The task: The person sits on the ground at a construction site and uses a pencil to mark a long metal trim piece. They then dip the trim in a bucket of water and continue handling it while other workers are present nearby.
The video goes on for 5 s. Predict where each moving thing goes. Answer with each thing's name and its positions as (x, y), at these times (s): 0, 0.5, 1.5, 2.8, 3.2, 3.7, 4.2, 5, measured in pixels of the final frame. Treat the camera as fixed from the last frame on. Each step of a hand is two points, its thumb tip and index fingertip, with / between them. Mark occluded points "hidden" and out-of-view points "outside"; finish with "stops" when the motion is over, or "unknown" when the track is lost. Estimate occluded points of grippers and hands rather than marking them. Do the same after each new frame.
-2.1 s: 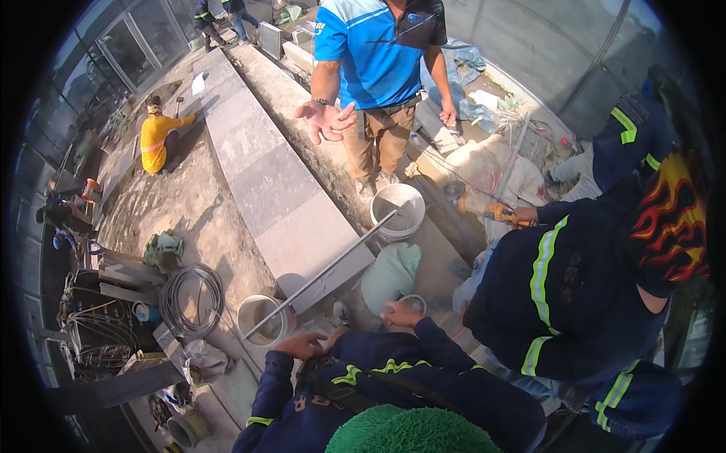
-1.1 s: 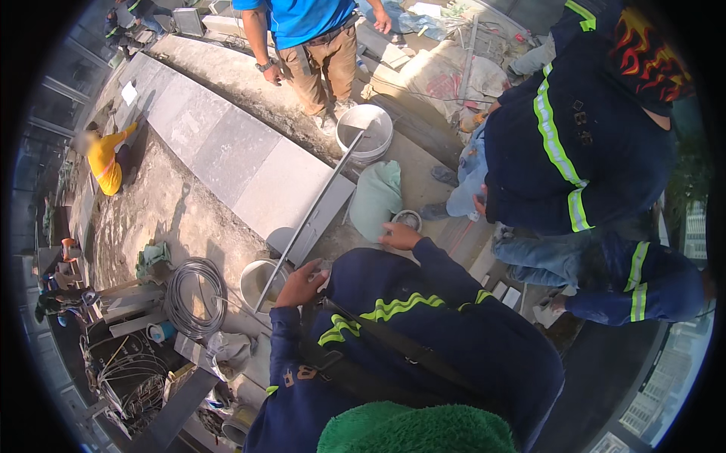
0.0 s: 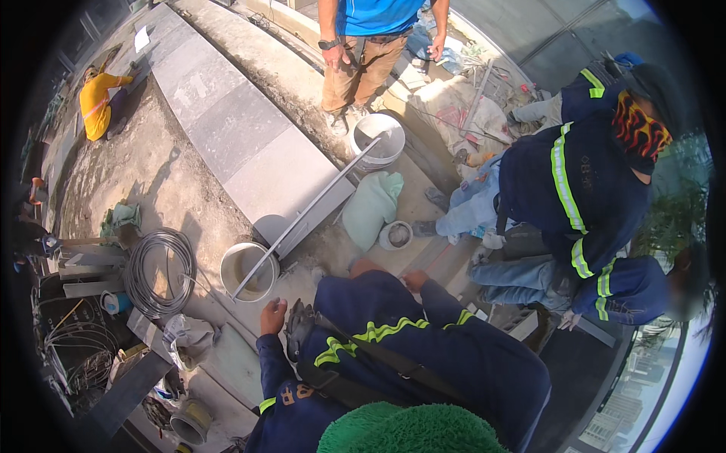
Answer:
left hand: (284, 300)/(278, 299) (279, 283)/(270, 278) (285, 359)/(286, 358) (268, 305)/(269, 305) (270, 308)/(270, 310) (289, 275)/(286, 280) (271, 288)/(270, 289) (256, 306)/(259, 309)
right hand: (398, 278)/(400, 282) (380, 259)/(379, 258) (393, 194)/(411, 181) (437, 172)/(467, 164) (452, 172)/(464, 163) (373, 248)/(367, 237) (351, 244)/(351, 231) (315, 291)/(314, 275)

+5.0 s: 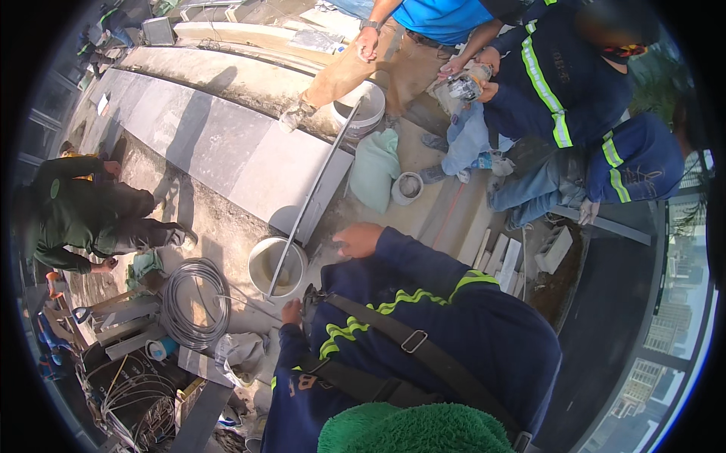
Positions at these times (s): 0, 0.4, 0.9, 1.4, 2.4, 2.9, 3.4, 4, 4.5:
left hand: (293, 296)/(298, 299) (305, 302)/(308, 305) (306, 317)/(310, 318) (317, 312)/(320, 314) (310, 278)/(314, 280) (309, 232)/(305, 235) (163, 36)/(145, 42) (309, 277)/(313, 280) (308, 294)/(312, 299)
right hand: (341, 254)/(336, 240) (333, 244)/(326, 233) (339, 232)/(343, 225) (349, 143)/(379, 128) (344, 153)/(347, 152) outside (355, 172)/(357, 166) (345, 193)/(348, 196) (336, 192)/(344, 196)

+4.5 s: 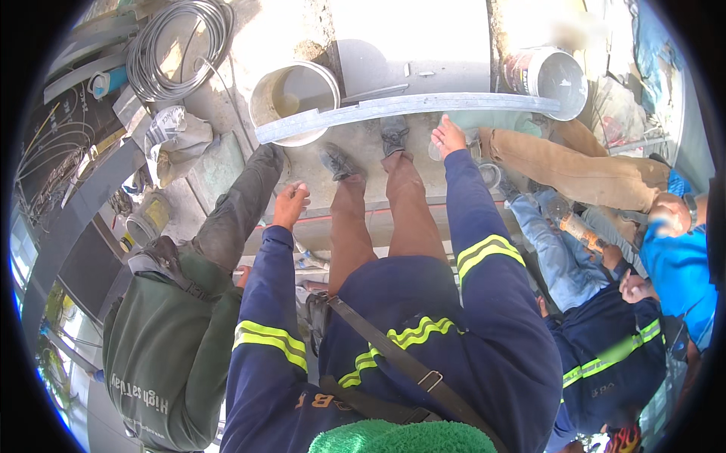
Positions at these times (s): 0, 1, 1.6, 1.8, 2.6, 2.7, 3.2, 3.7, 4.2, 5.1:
long gray trim strip: (408, 104) (394, 98) (417, 95) (417, 89) (419, 87) (414, 87) (379, 109) stops
left hand: (304, 184)/(302, 181) (305, 116)/(301, 120) (303, 114)/(301, 115) (303, 114)/(301, 116) (307, 114)/(309, 116) (310, 113)/(311, 116) (303, 224)/(304, 223) (312, 253)/(317, 251) (223, 206)/(227, 203) (210, 190)/(222, 172)
right hand: (444, 115)/(442, 121) (450, 94)/(452, 100) (451, 96)/(450, 102) (449, 89)/(449, 96) (447, 84)/(444, 92) (448, 85)/(446, 94) (415, 147)/(419, 147) (439, 131)/(441, 126) (429, 160)/(449, 143) (306, 205)/(327, 187)

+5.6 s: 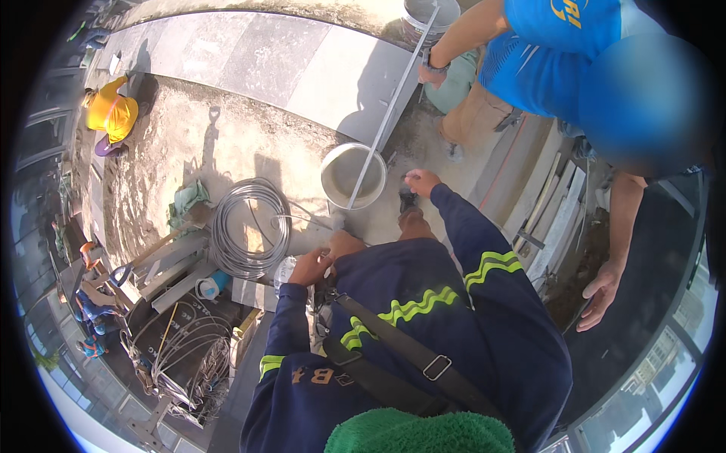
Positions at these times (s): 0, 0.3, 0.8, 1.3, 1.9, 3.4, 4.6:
long gray trim strip: (391, 104) (391, 104) (391, 104) (379, 134) (384, 131) (384, 125) (382, 133)
left hand: (334, 257)/(327, 253) (321, 276)/(317, 273) (331, 237)/(327, 231) (361, 178)/(361, 177) (369, 179)/(366, 175) (364, 189)/(363, 167) (365, 195)/(360, 180)
right hand: (405, 180)/(406, 177) (410, 195)/(410, 194) (378, 175)/(383, 173) (373, 132)/(394, 125) (381, 130)/(386, 122) (378, 118)/(380, 118) (383, 122)/(384, 120)

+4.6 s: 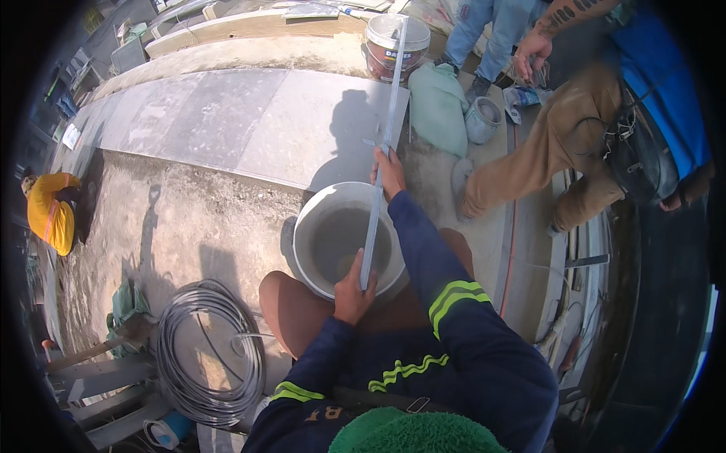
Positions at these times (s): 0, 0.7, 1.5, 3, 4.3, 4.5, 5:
long gray trim strip: (387, 142) (383, 144) (385, 134) (388, 139) (390, 64) stops
left hand: (373, 273)/(359, 248) (370, 275)/(357, 249) (371, 274)/(358, 249) (375, 273)/(361, 247) (369, 327)/(346, 292) (383, 347)/(363, 315) (541, 314)/(514, 303)
right hand: (376, 149)/(375, 151) (373, 149)/(372, 151) (375, 151)/(373, 152) (377, 149)/(375, 151) (444, 273)/(450, 258) (547, 336)/(546, 331) (546, 347)/(545, 350)

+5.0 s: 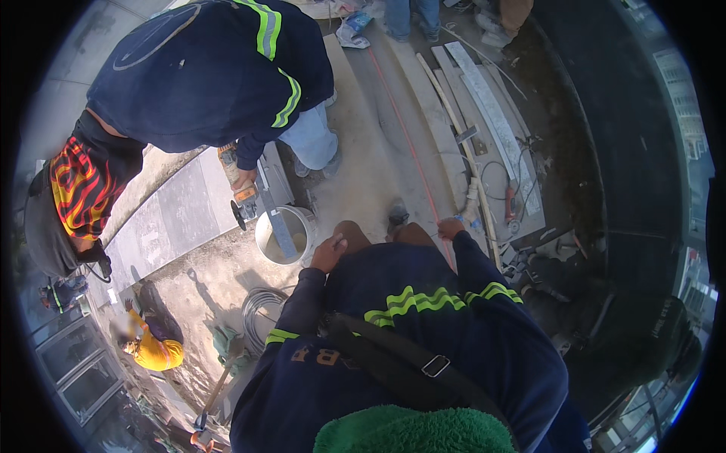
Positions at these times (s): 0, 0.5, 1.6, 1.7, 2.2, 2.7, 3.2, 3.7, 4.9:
long gray trim strip: (262, 187) (262, 187) (262, 187) (262, 187) (262, 187) (262, 187) (254, 158) (248, 156) (265, 162)
left hand: (341, 242)/(338, 237) (349, 187)/(346, 184) (356, 63)/(362, 72) (343, 60)/(352, 66) (255, 72)/(266, 75) (246, 103)/(252, 102) (248, 131)/(246, 138) (240, 136)/(236, 133) (247, 143)/(240, 135)
right hand: (433, 226)/(435, 227) (400, 84)/(399, 86) (301, 21)/(300, 23) (275, 25)/(272, 27) (232, 50)/(224, 56) (224, 72)/(214, 84) (229, 84)/(225, 95) stops

